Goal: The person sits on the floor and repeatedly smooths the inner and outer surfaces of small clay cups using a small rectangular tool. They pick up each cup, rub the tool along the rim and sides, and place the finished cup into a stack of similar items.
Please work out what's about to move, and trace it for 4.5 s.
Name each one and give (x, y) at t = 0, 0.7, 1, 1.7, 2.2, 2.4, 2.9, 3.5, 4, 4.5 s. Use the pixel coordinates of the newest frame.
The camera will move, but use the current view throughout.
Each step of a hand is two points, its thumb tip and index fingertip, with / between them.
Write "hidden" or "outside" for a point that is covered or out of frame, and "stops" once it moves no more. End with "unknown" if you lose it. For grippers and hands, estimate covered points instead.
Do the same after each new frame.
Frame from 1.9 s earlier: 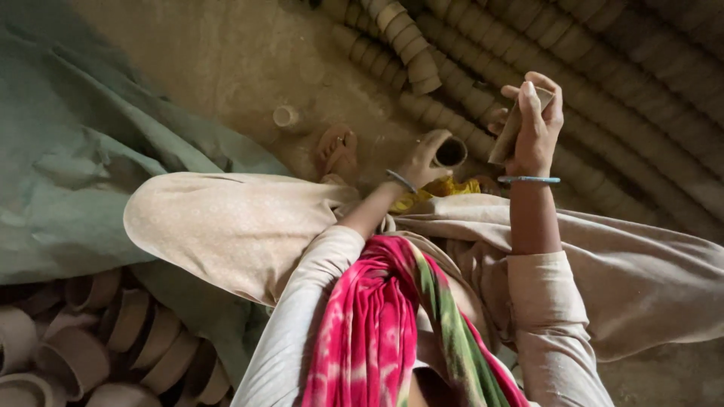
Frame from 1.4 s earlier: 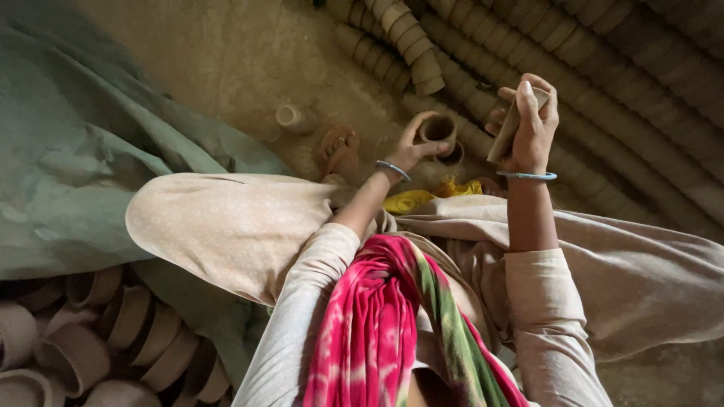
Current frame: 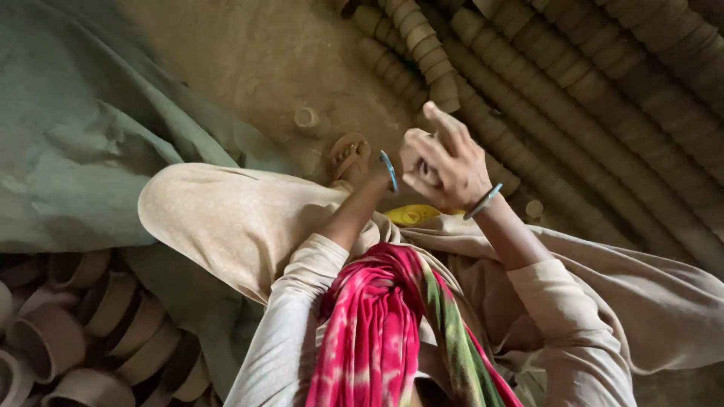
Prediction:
rectangular sandpaper piece: (457, 149) (481, 139) (457, 147) (451, 159) (447, 165) (445, 152) (461, 145) (457, 163) (454, 177) (479, 153)
small clay cup: (428, 170) (430, 144) (433, 160) (425, 155) (435, 162) (435, 151) (443, 170) (419, 159) (471, 143) (467, 134)
left hand: (434, 130)/(436, 137) (419, 117)/(433, 127) (429, 130)/(444, 139) (433, 134)/(434, 139) (436, 133)/(434, 135) (434, 132)/(439, 133) (438, 141)/(436, 156) (412, 132)/(429, 121) (443, 124)/(469, 121) (439, 112)/(456, 102)
right hand: (410, 167)/(416, 124) (484, 100)/(484, 84) (440, 124)/(453, 84) (410, 182)/(415, 142) (444, 118)/(431, 103) (435, 134)/(447, 93) (450, 108)/(432, 105) (409, 168)/(417, 121) (451, 139)/(444, 124) (472, 146)/(510, 90)

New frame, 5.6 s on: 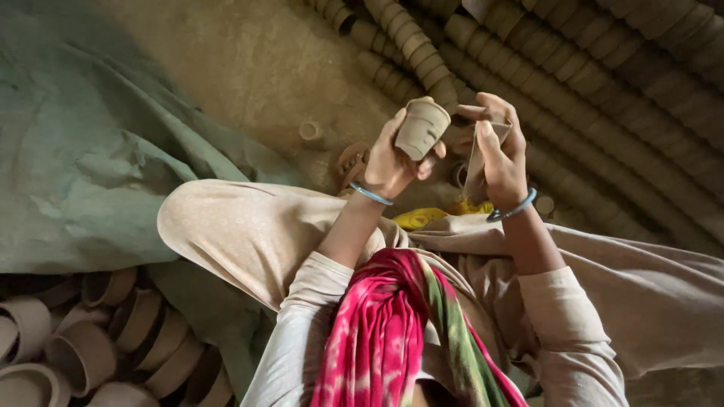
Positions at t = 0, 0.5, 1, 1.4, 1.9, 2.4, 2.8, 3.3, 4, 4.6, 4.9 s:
rectangular sandpaper piece: (480, 158) (454, 154) (448, 158) (451, 151) (460, 155) (459, 168) (460, 171) (460, 168) (462, 164) (463, 152) (448, 170)
small clay cup: (422, 129) (430, 138) (426, 141) (429, 134) (422, 131) (431, 125) (433, 131) (441, 127) (437, 136) (430, 128) (420, 130)
left hand: (404, 112)/(430, 102) (415, 116)/(441, 131) (417, 119)/(438, 133) (422, 123)/(423, 111) (405, 109)/(425, 125) (426, 128)/(420, 116) (440, 147)/(436, 139) (449, 146)/(440, 130) (442, 151)/(441, 142) (439, 146)/(443, 138) (441, 144)/(434, 134)
right hand: (481, 125)/(480, 99) (430, 154)/(441, 116) (424, 162)/(436, 113) (424, 154)/(434, 116) (436, 151)/(440, 116) (459, 138)/(461, 107) (457, 139)/(451, 123) (470, 126)/(461, 118) (462, 129)/(456, 124) (451, 135)/(458, 118) (451, 135)/(453, 129)

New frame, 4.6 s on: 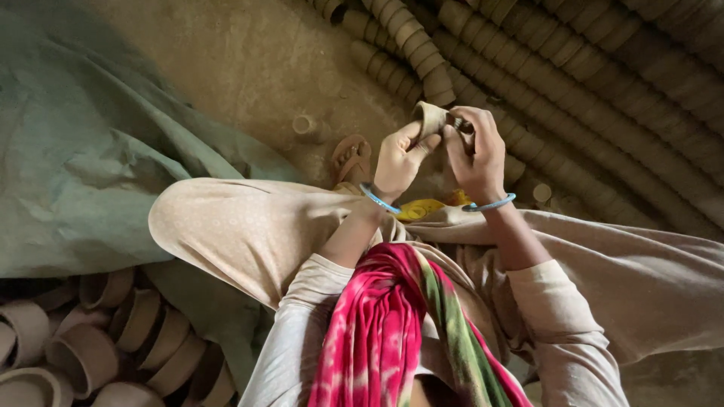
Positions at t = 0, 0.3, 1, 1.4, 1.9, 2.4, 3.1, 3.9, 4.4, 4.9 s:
rectangular sandpaper piece: (463, 145) (447, 163) (444, 171) (474, 156) (495, 156) (525, 150) hidden hidden (436, 140) (497, 142)
small clay cup: (430, 121) (413, 124) (389, 109) (297, 112) hidden hidden (300, 120) stops
small clay cup: hidden hidden hidden (456, 168) (456, 168) (454, 155) (402, 147) (405, 144) (413, 144) (455, 139)
left hand: (438, 138)/(443, 131) (440, 136)/(433, 127) (382, 104)/(382, 85) (301, 102)/(302, 90) (319, 122)/(310, 101) (448, 172)/(449, 136) (413, 124)/(422, 120) (416, 109)/(421, 120) (405, 107)/(415, 127) (444, 139)/(461, 111)
right hand: (451, 127)/(458, 110) (450, 127)/(452, 121) (449, 126)/(443, 126) (481, 108)/(480, 108) (515, 101)/(510, 101) (563, 102)/(551, 99) (398, 181)/(391, 136) (400, 169)/(389, 141) (428, 122)/(426, 95) (508, 98)/(463, 80)

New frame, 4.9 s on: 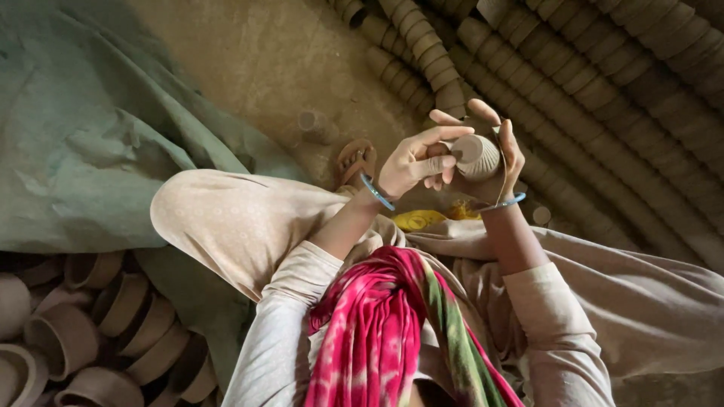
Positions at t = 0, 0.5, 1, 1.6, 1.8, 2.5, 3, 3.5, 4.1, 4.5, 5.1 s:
rectangular sandpaper piece: (501, 164) (441, 143) (466, 156) (451, 154) (440, 152) (442, 175) (444, 154) (434, 168) (446, 145) (441, 158) (433, 178)
small clay cup: (476, 157) (437, 154) (419, 156) (429, 177) (428, 175) (430, 175) (439, 190) (428, 172) (433, 169) (424, 171) (426, 159)
left hand: (450, 156)/(468, 131) (428, 150)/(444, 146) (406, 130)/(420, 137) (426, 147)/(442, 149) (425, 147)/(436, 148) (426, 145)/(432, 145) (431, 155)/(442, 166) (430, 153)/(439, 146) (428, 148)/(436, 145) (433, 159)/(438, 154) (404, 131)/(427, 141)
right hand: (515, 123)/(474, 101) (426, 132)/(431, 105) (466, 123)/(463, 105) (442, 120)/(446, 97) (420, 148)/(442, 101) (437, 129)/(426, 112) (442, 125)/(428, 114) (415, 163)/(433, 115) (430, 139)/(445, 110) (409, 186)/(410, 157) (462, 132)/(456, 114)

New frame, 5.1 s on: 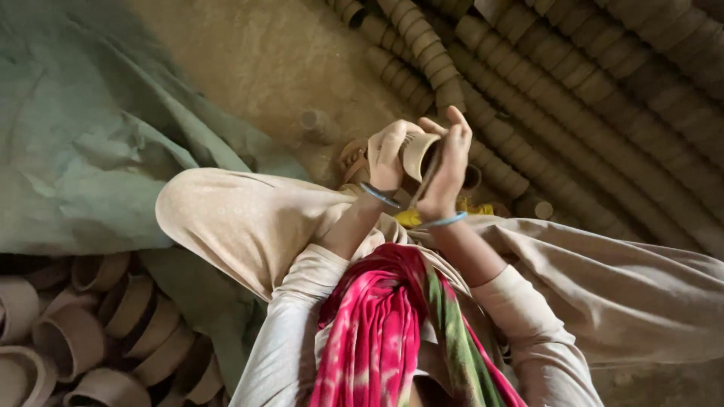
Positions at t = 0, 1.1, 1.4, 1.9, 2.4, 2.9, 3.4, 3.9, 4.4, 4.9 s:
rectangular sandpaper piece: (429, 175) (463, 126) (438, 150) (449, 168) (497, 148) (531, 165) (461, 193) (460, 184) (498, 166) (481, 164)
small clay cup: (421, 156) (385, 117) (411, 132) (280, 111) (305, 118) stops
small clay cup: (471, 177) (471, 177) (471, 177) (471, 177) (471, 177) (465, 178) (453, 137) (423, 126) (435, 117) (423, 161)
small clay cup: hidden hidden hidden hidden hidden hidden (445, 151) (465, 144) (525, 151) (503, 151)
left hand: (398, 129)/(422, 139) (384, 106)/(382, 105) (407, 131)/(404, 112) (294, 110)/(285, 89) (331, 109)/(323, 93) (441, 190)/(452, 164) (420, 151)/(420, 133) (389, 118)/(401, 118) (399, 115)/(413, 116) (426, 122)/(435, 135)
right hand: (457, 129)/(451, 110) (487, 86)/(530, 51) (443, 108)/(433, 93) (440, 137)/(440, 131) (521, 108)/(509, 96) (585, 130)/(559, 114) (455, 154)/(456, 146) (462, 154)/(481, 136) (515, 136)/(542, 133) (409, 188)/(407, 151)

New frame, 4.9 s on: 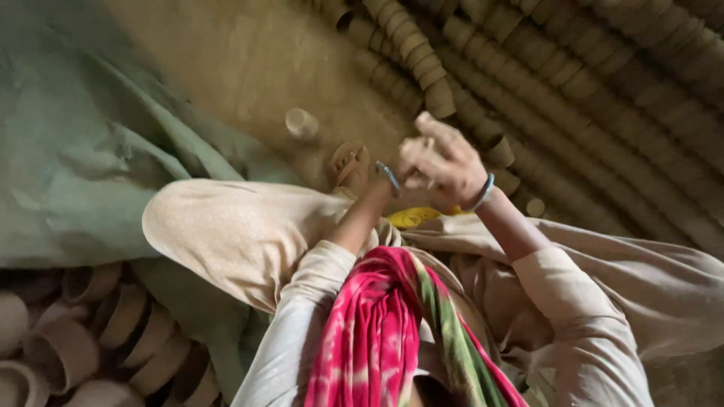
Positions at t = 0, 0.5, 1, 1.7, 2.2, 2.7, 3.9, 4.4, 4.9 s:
rectangular sandpaper piece: (481, 158) (459, 157) (432, 155) (438, 145) (437, 141) (431, 136) (443, 150) (441, 139) (440, 127)
small clay cup: (416, 161) (419, 148) (426, 150) (435, 158) (409, 145) (413, 153) (442, 132) (429, 146) (430, 158)
left hand: (423, 119)/(433, 131) (418, 123)/(425, 120) (418, 121)/(417, 128) (419, 133)/(417, 145) (389, 117)/(408, 127) (394, 125)/(409, 128) (394, 114)/(414, 109) (411, 121)/(430, 122) (416, 132)/(423, 123)
right hand: (408, 186)/(403, 150) (426, 140)/(428, 107) (436, 118)/(424, 104) (429, 99)/(421, 95) (431, 99)/(425, 83) (422, 96)/(413, 84) (444, 97)/(431, 105) (411, 135)/(427, 85) (423, 93)/(430, 77)

